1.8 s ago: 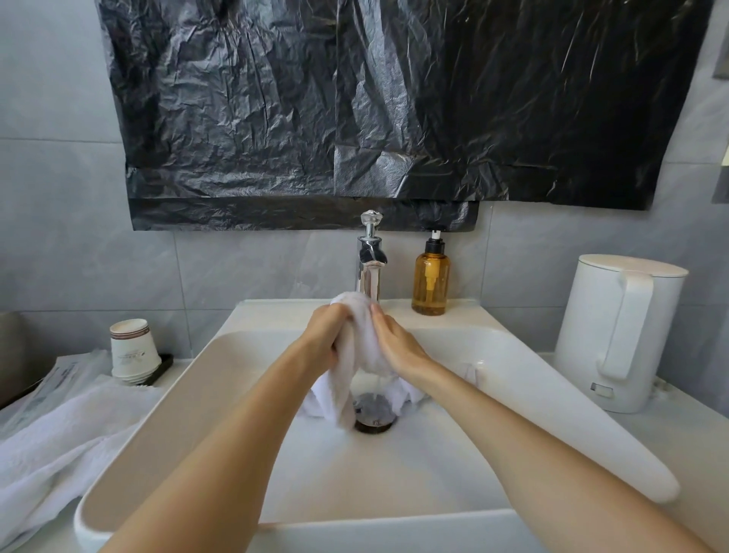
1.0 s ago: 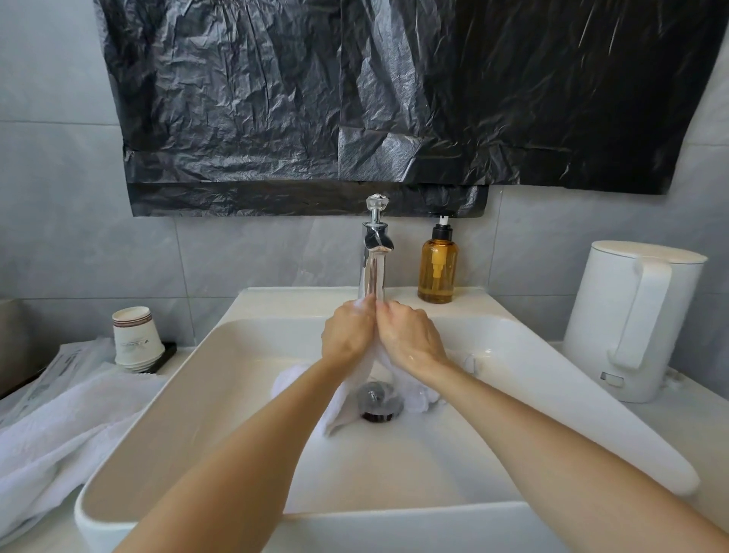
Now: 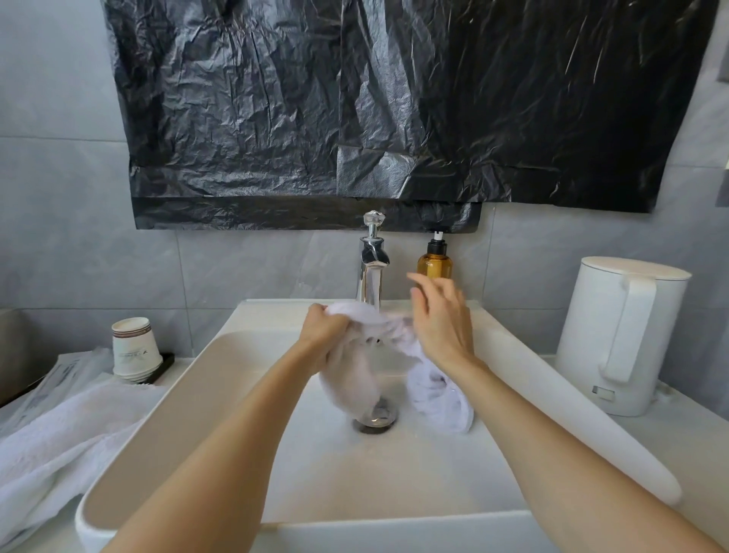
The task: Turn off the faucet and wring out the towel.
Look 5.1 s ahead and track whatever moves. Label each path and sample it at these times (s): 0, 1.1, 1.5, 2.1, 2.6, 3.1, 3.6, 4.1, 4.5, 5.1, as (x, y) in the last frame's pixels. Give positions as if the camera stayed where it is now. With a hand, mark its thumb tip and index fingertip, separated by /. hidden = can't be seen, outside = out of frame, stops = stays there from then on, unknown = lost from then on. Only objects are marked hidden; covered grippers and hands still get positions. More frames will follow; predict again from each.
wet white towel: (370, 336) (361, 329) (356, 343) (391, 358) (371, 378) (389, 331) (354, 340) (368, 327) (371, 340) (367, 353)
left hand: (350, 323)/(343, 318) (352, 298)/(378, 309) (350, 308)/(361, 318) (386, 293)/(379, 285) (354, 310)/(361, 330) (375, 289)/(375, 292) (350, 302)/(366, 306) (326, 287)/(337, 303) (338, 346)/(327, 327) (365, 296)/(374, 316)
right hand: (413, 289)/(407, 280) (369, 300)/(376, 283) (362, 304)/(362, 311) (392, 296)/(389, 321) (368, 304)/(373, 330) (405, 286)/(397, 304) (357, 309)/(363, 319) (356, 337)/(379, 325) (370, 346)/(384, 319) (384, 308)/(380, 315)

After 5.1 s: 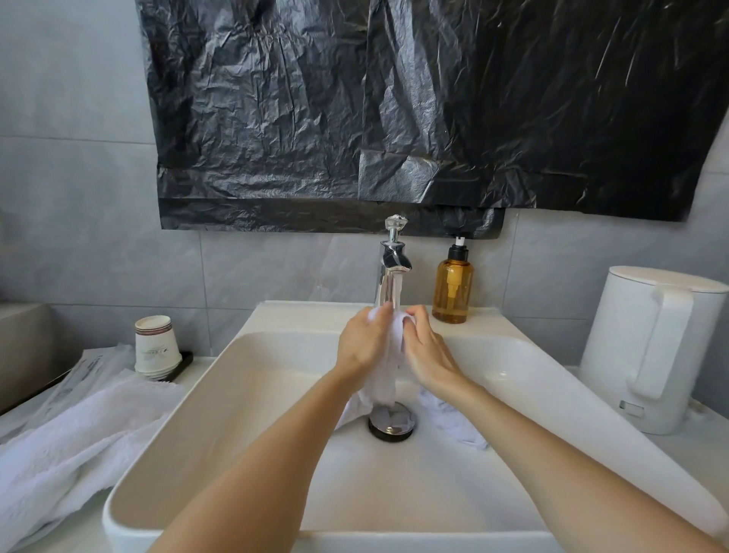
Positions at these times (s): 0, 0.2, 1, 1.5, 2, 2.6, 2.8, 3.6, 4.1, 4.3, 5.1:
wet white towel: (387, 359) (388, 367) (401, 349) (390, 335) (385, 381) (376, 369) (366, 363) (391, 382) (393, 368) (377, 362) (391, 392)
left hand: (386, 301)/(394, 321) (380, 297)/(391, 323) (403, 344)/(392, 317) (350, 321)/(354, 317) (394, 300)/(396, 330) (350, 297)/(358, 314) (311, 290)/(323, 307) (377, 299)/(379, 313) (364, 295)/(376, 308) (338, 294)/(350, 305) (386, 313)/(387, 328)
right hand: (405, 313)/(400, 321) (399, 309)/(396, 324) (390, 314)/(400, 309) (400, 335)/(407, 327) (402, 297)/(387, 312) (370, 328)/(382, 316) (379, 381)/(389, 379) (394, 297)/(382, 309) (394, 302)/(392, 318) (385, 328)/(389, 340) (401, 306)/(388, 319)

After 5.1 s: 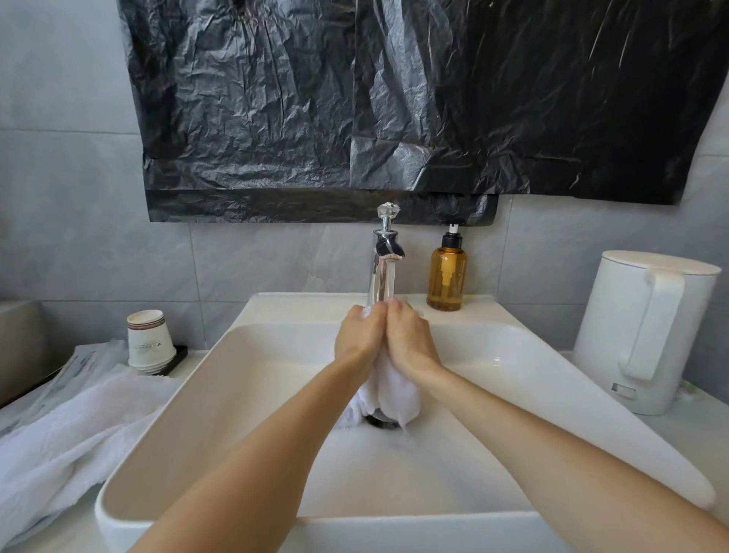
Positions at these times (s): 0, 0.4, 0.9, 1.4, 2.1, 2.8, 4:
wet white towel: (387, 382) (388, 379) (373, 357) (377, 371) (372, 367) (381, 360) (391, 357)
left hand: (381, 304)/(382, 319) (366, 296)/(377, 317) (342, 302)/(349, 307) (367, 305)/(373, 322) (369, 290)/(359, 307) (397, 303)/(382, 311) (425, 359)/(394, 302)
right hand: (396, 296)/(383, 310) (381, 299)/(382, 315) (397, 291)/(408, 280) (390, 305)/(384, 316) (426, 257)/(408, 193) (401, 355)/(391, 331) (407, 320)/(398, 309)

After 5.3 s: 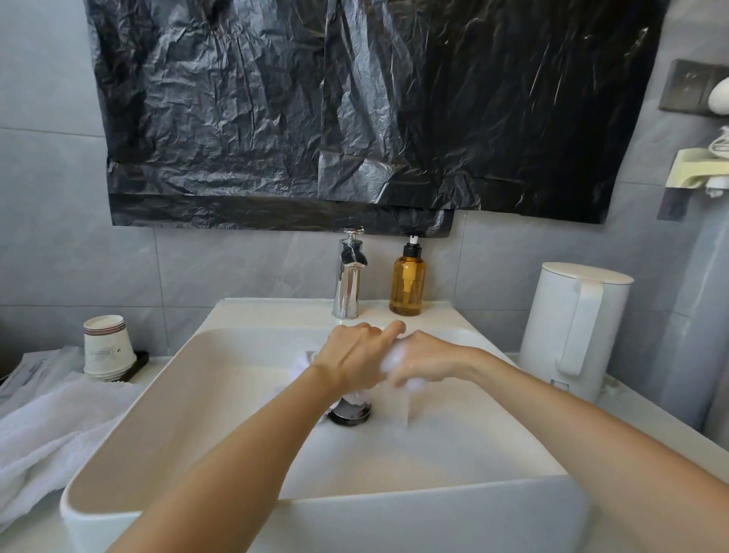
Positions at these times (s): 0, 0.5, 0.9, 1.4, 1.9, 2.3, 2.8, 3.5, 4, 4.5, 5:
wet white towel: (385, 363) (383, 364) (375, 370) (392, 376) (379, 317) (372, 319) (400, 365) (402, 332) (368, 307) (367, 370) (392, 375)
left hand: (386, 354)/(401, 318) (384, 367)/(380, 339) (375, 387)/(374, 372) (395, 377)/(400, 339) (396, 362)/(370, 286) (337, 327)/(340, 304) (391, 361)/(399, 331) (391, 351)/(374, 334) (403, 326)/(397, 291) (391, 356)/(398, 328) (383, 353)/(392, 321)
right hand: (394, 383)/(397, 373) (382, 385)/(393, 370) (393, 368)/(389, 354) (412, 399)/(418, 384) (410, 331)/(416, 324) (445, 335)/(445, 325) (469, 372)/(443, 357) (425, 311)/(417, 299) (359, 258)/(372, 250) (412, 352)/(376, 287) (413, 380)/(419, 374)

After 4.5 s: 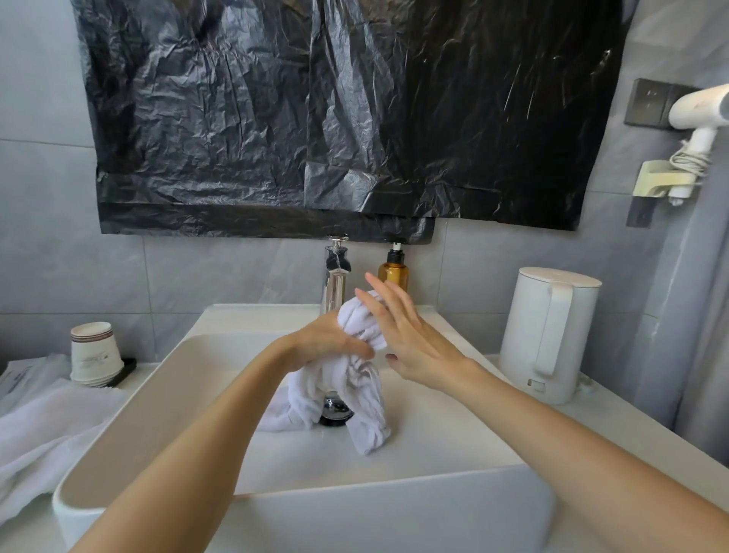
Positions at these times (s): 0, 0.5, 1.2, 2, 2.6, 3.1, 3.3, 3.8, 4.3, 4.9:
wet white towel: (351, 371) (376, 375) (388, 377) (357, 371) (364, 411) (360, 421) (358, 421) (349, 405) (349, 408) (345, 396)
left hand: (374, 356)/(381, 330) (368, 354)/(376, 323) (374, 369)/(377, 345) (390, 341)/(394, 330) (372, 377)/(390, 352) (378, 378)/(401, 367) (376, 378)/(396, 368) (370, 376)/(359, 355) (360, 359)/(368, 354) (375, 372)/(383, 340)
right hand: (395, 353)/(360, 291) (396, 380)/(402, 373) (395, 400)/(402, 384) (399, 311)/(396, 298) (402, 409)/(411, 403) (402, 432)/(406, 420) (399, 431)/(402, 424) (389, 377)/(368, 336) (387, 401)/(393, 390) (386, 392)/(384, 381)

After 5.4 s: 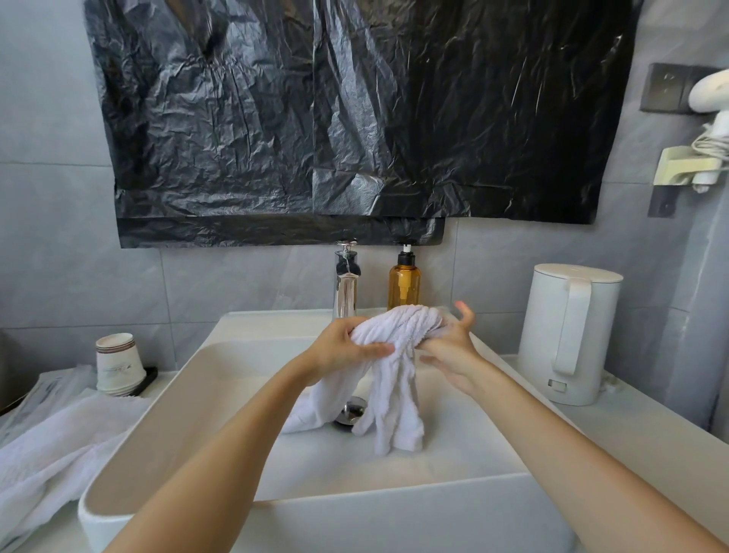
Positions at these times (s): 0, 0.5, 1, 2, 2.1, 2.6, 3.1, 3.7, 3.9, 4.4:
wet white towel: (385, 359) (364, 353) (367, 353) (359, 354) (357, 360) (359, 361) (380, 358) (388, 364) (391, 366) (348, 405)
left hand: (394, 347)/(384, 341) (375, 308)/(368, 303) (373, 309)/(364, 304) (369, 340)/(370, 327) (368, 343)/(372, 331) (385, 341)/(379, 325) (400, 345)/(388, 295) (401, 359)/(408, 310) (381, 357)/(385, 331) (362, 402)/(359, 383)
right hand: (403, 338)/(440, 298) (376, 328)/(367, 331) (408, 318)/(411, 354) (414, 335)/(425, 310) (393, 350)/(407, 314) (378, 378)/(395, 291) (411, 361)/(416, 355) (401, 380)/(410, 377) (402, 378)/(411, 352) (392, 363)/(368, 329)

